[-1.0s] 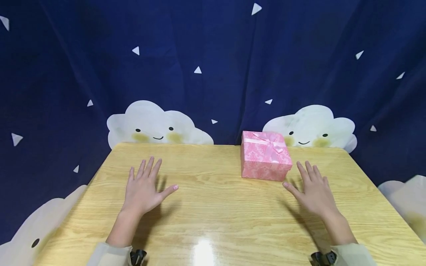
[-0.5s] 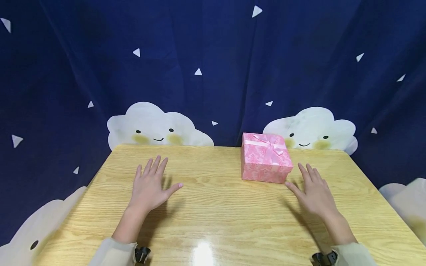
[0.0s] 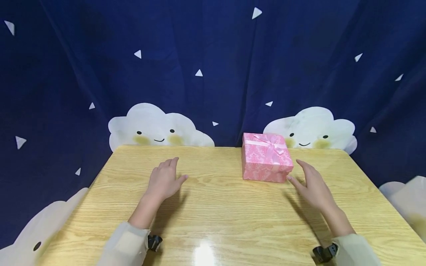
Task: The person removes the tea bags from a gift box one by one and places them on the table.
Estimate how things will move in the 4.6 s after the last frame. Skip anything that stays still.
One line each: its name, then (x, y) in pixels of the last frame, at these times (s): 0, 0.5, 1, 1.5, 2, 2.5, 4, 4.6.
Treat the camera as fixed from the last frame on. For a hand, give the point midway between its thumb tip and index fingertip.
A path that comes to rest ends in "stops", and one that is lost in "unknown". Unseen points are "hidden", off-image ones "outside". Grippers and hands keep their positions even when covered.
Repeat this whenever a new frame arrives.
left hand: (184, 166) (203, 164) (224, 161) (237, 159) (241, 156) (245, 155) (246, 156) (241, 161)
right hand: (295, 167) (294, 163) (290, 157) (289, 154) (292, 152) (289, 152) (289, 156) (283, 160)

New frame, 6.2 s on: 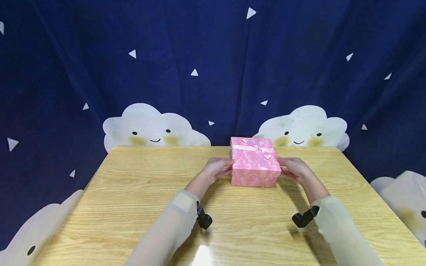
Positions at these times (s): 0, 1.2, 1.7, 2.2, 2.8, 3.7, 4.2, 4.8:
pink gift box lid with bow: (254, 154) (248, 157) (244, 159) (244, 159) (240, 161) (232, 166) (227, 170) (221, 173)
pink gift box base: (254, 180) (247, 183) (244, 186) (244, 186) (240, 188) (232, 194) (227, 199) (221, 203)
left hand: (236, 161) (229, 166) (225, 168) (225, 169) (221, 171) (211, 177) (205, 180) (198, 184)
right hand: (277, 160) (271, 163) (268, 164) (268, 164) (264, 165) (256, 172) (251, 175) (245, 179)

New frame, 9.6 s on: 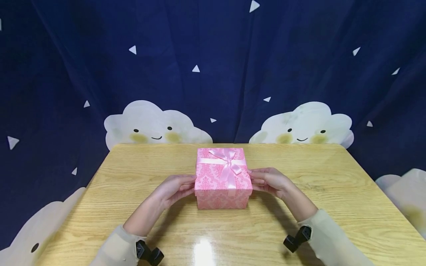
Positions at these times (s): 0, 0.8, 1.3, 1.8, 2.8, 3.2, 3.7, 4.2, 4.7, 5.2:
pink gift box lid with bow: (222, 168) (222, 167) (222, 165) (217, 162) (195, 162) (184, 162) (170, 163) (154, 161) (146, 167) (148, 181)
left hand: (199, 178) (198, 176) (196, 172) (190, 169) (169, 168) (155, 168) (141, 168) (131, 166) (118, 174) (122, 186)
right hand: (247, 175) (249, 171) (249, 167) (244, 164) (221, 162) (209, 161) (195, 164) (179, 166) (168, 175) (168, 186)

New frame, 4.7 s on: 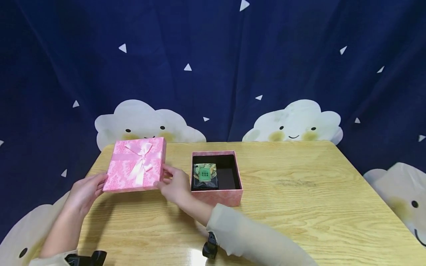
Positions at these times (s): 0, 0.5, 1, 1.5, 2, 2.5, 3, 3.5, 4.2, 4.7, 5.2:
pink gift box lid with bow: (136, 164) (139, 178) (142, 186) (143, 188) (138, 189) stops
left hand: (110, 174) (113, 186) (117, 193) (120, 193) (120, 184) (138, 174) (160, 168) (179, 168) (193, 170) stops
right hand: (161, 174) (161, 186) (161, 199) (162, 202) (156, 195) (156, 197) (175, 193) (197, 180) (212, 170) (213, 168) (214, 167)

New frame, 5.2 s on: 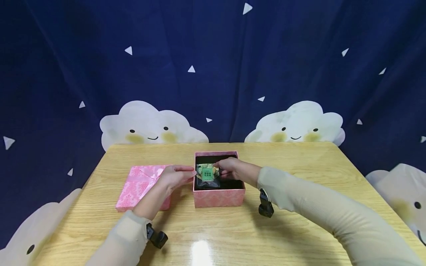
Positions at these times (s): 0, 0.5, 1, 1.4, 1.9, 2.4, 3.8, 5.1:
green and black tea bag: (208, 175) (208, 174) (203, 171) (203, 169) (206, 167) (208, 167) (217, 167) (245, 163)
right hand: (216, 167) (216, 168) (208, 168) (207, 169) (211, 166) (214, 164) (226, 163) (255, 163)

